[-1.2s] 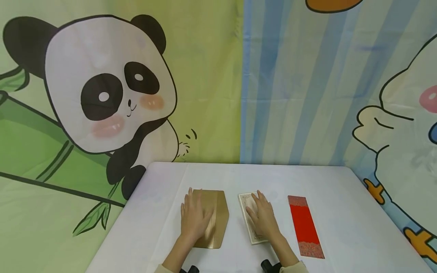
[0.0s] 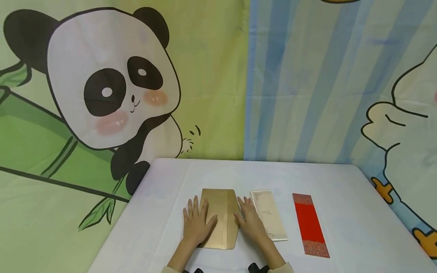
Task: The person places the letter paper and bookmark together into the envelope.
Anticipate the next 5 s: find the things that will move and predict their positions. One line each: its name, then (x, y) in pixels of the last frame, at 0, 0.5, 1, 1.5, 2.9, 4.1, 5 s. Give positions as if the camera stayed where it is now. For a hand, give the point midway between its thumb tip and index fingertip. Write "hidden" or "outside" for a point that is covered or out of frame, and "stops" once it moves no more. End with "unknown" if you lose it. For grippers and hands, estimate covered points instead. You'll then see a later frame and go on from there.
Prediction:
right hand: (236, 206) (229, 211) stops

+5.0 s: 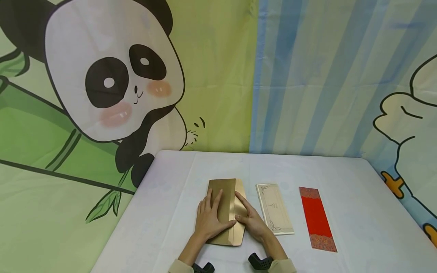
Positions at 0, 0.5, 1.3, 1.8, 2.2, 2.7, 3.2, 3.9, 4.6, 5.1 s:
right hand: (234, 205) (234, 206) (234, 206) (234, 207) (234, 206) (234, 206) (235, 206) (237, 203) (239, 205) (272, 206)

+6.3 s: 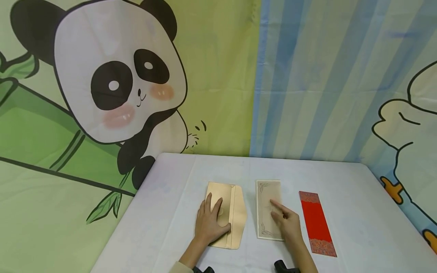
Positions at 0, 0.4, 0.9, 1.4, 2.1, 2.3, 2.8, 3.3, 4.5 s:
cream folded letter paper: (270, 210) (254, 210) (244, 214) (243, 215) (241, 217) (241, 217) (240, 217) (238, 218) (235, 217)
right hand: (270, 207) (257, 207) (248, 211) (247, 213) (244, 214) (243, 215) (242, 216) (239, 216) (235, 217)

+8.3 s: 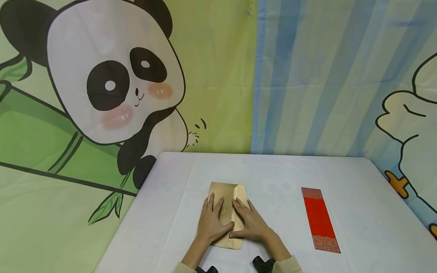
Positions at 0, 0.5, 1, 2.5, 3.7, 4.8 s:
red bookmark: (320, 218) (320, 218) (320, 218) (315, 217) (320, 213) (249, 214)

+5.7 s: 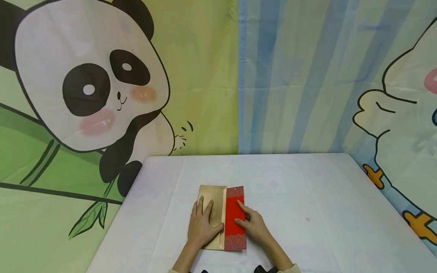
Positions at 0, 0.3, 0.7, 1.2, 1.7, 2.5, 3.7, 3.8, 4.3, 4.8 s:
red bookmark: (235, 218) (235, 216) (234, 215) (233, 217) (231, 217) (230, 217) (228, 218) stops
right hand: (235, 211) (235, 209) (234, 208) (233, 210) (231, 212) (228, 212) (228, 220) stops

